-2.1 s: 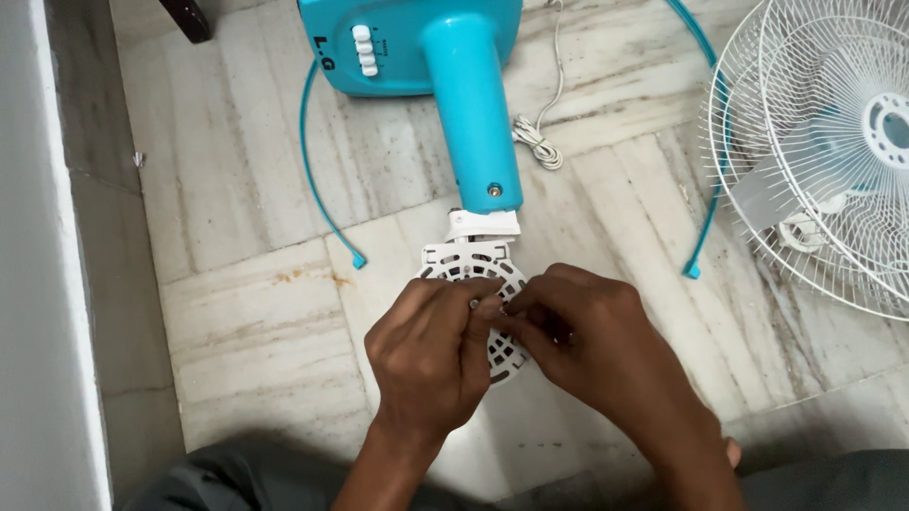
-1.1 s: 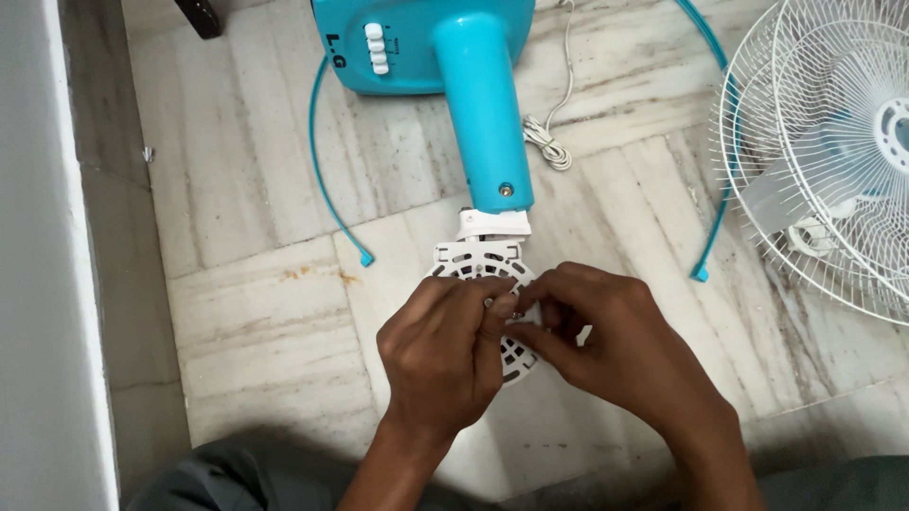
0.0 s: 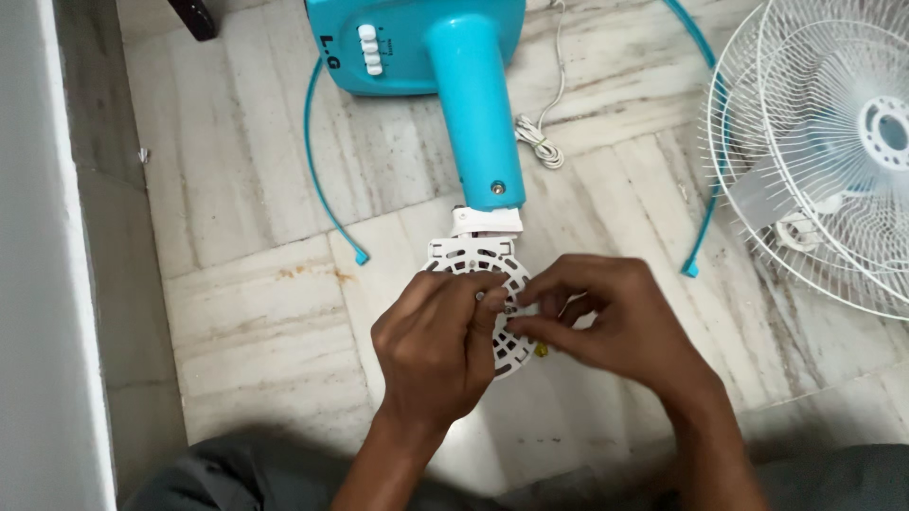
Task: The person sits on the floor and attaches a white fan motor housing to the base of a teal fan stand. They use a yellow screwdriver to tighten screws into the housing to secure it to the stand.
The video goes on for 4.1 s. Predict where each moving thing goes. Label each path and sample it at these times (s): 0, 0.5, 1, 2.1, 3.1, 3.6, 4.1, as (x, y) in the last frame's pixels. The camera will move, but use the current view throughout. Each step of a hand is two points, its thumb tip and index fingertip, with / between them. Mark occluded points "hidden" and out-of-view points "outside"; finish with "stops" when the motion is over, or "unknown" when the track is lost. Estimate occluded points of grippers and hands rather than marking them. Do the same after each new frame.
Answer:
yellow screwdriver: (541, 349) (576, 335) (615, 319) (574, 323) hidden hidden hidden
left hand: (497, 284)/(497, 284) (494, 282)/(489, 292) stops
right hand: (523, 313)/(532, 300) (520, 319)/(543, 310) (618, 347)/(608, 315) (593, 336)/(588, 307) (547, 297)/(527, 287) (552, 284)/(536, 271) (539, 280)/(561, 272)

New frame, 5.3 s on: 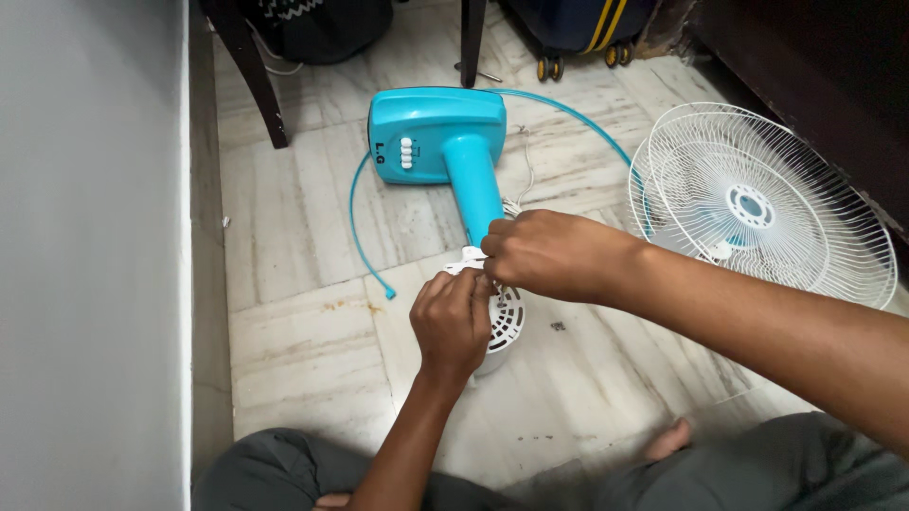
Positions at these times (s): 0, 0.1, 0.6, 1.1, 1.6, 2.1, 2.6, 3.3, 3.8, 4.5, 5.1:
right hand: (514, 269)/(515, 269) (516, 271)/(525, 270) (517, 272)/(512, 271) (516, 298)/(537, 283) (518, 278)/(530, 278) (528, 282)/(508, 258) (512, 298)/(539, 271) (519, 266)/(526, 268) (510, 288)/(520, 267) (513, 290)/(530, 269) (529, 275)/(526, 278)

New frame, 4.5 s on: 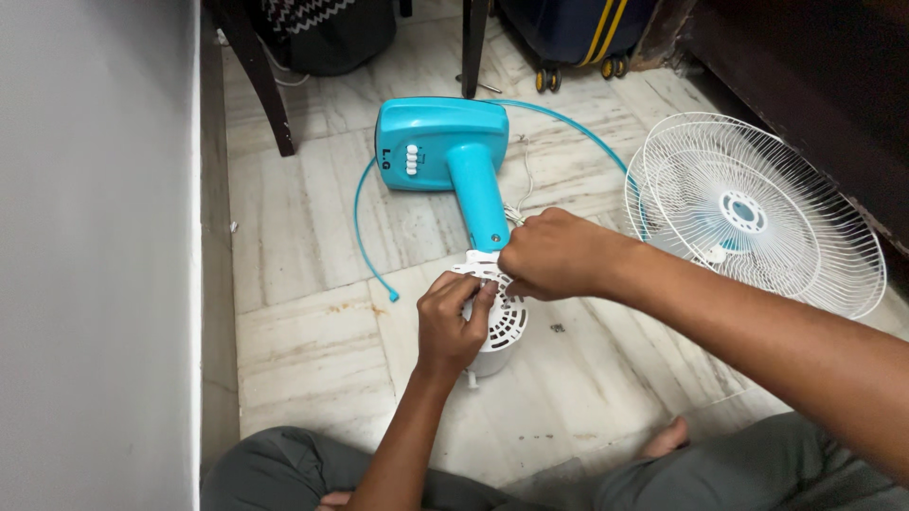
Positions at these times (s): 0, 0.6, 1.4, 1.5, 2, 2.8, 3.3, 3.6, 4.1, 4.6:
right hand: (517, 292)/(533, 272) (533, 278)/(529, 281) (527, 298)/(525, 283) (532, 300)/(524, 287) (504, 286)/(515, 271) (523, 290)/(526, 284) (517, 292)/(546, 286) (536, 298)/(536, 284) (526, 293)/(530, 283) (531, 290)/(531, 279)

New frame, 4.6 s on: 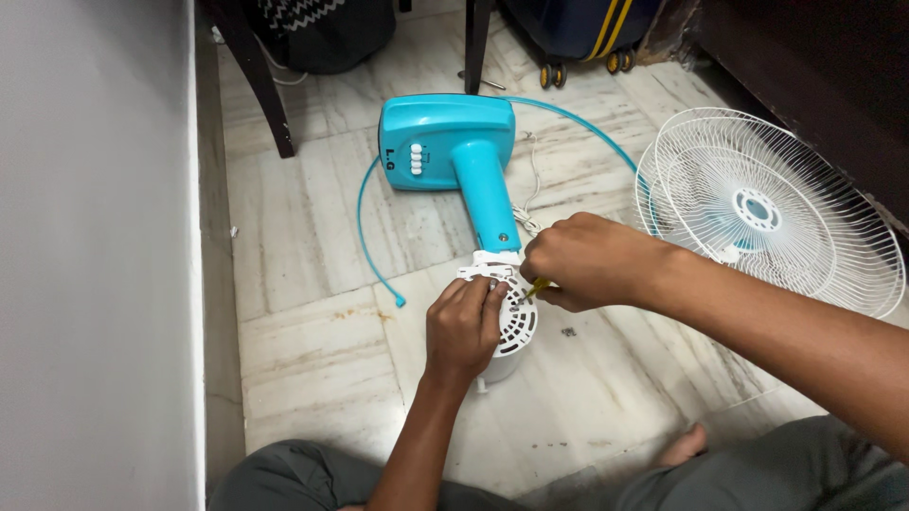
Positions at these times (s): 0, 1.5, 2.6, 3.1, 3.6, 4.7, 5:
yellow screwdriver: (538, 287) (585, 314) (578, 327) (570, 333) (586, 329) (549, 345) (553, 349)
left hand: (501, 285)/(492, 300) (437, 279)/(468, 267) (374, 273)/(411, 276) (410, 270)/(421, 275) (497, 296)/(486, 251) (514, 292)/(523, 293) (513, 295)/(520, 297)
right hand: (545, 295)/(545, 283) (591, 324)/(591, 313) (572, 336)/(574, 328) (570, 335)/(565, 329) (553, 318)/(553, 309) (519, 342)/(514, 327) (523, 345)/(518, 333)

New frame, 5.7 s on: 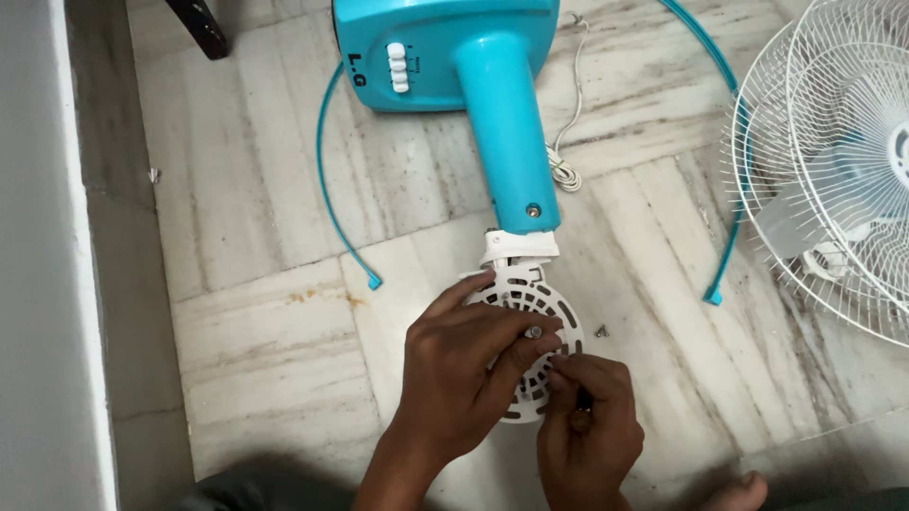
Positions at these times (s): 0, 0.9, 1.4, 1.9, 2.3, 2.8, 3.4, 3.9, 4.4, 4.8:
yellow screwdriver: (581, 414) (560, 422) (564, 419) (592, 394) (590, 396) (566, 393) (578, 389) (579, 394) (599, 383) (604, 406)
small metal screw: (554, 359) (538, 368) (535, 371) (520, 376) (523, 373) (509, 382) (520, 378) (514, 375) (523, 388) (523, 388)
left hand: (548, 333)/(551, 334) (549, 332)/(550, 318) (546, 330)/(538, 321) (541, 332)/(547, 315) (550, 336)/(554, 317) (544, 334)/(546, 316) (545, 334)/(543, 315) (545, 328)/(540, 316) (544, 331)/(542, 312) (544, 339)/(552, 306)
right hand: (559, 368)/(567, 359) (534, 370)/(548, 365) (535, 371)/(548, 365) (536, 385)/(530, 363) (535, 383)/(530, 362) (550, 395)/(520, 371) (540, 388)/(534, 365) (541, 384)/(525, 366) (560, 396)/(563, 356) (614, 428)/(607, 398)

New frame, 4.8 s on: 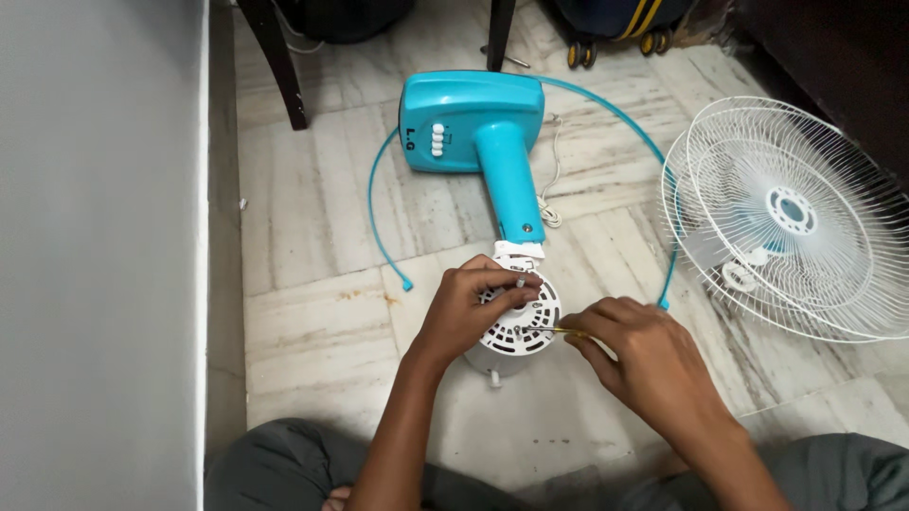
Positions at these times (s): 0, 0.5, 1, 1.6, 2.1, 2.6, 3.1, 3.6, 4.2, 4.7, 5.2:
yellow screwdriver: (565, 331) (547, 322) hidden hidden hidden hidden hidden hidden hidden hidden hidden
left hand: (530, 297)/(534, 278) (531, 295)/(533, 280) (528, 291)/(531, 278) (513, 282)/(516, 268) (509, 287)/(518, 268) (515, 282)/(519, 269) (521, 281)/(519, 272) (509, 287)/(517, 265) (509, 292)/(519, 265) (510, 286)/(519, 265) (506, 299)/(521, 279)
right hand: (571, 342)/(568, 327) (574, 336)/(554, 318) (573, 329)/(549, 313) (555, 313)/(537, 298) (553, 310)/(552, 303) (561, 318)/(549, 306) (559, 314)/(561, 305) (552, 301)/(557, 295) (546, 299)/(536, 292) (546, 299)/(568, 296) (549, 302)/(541, 296)

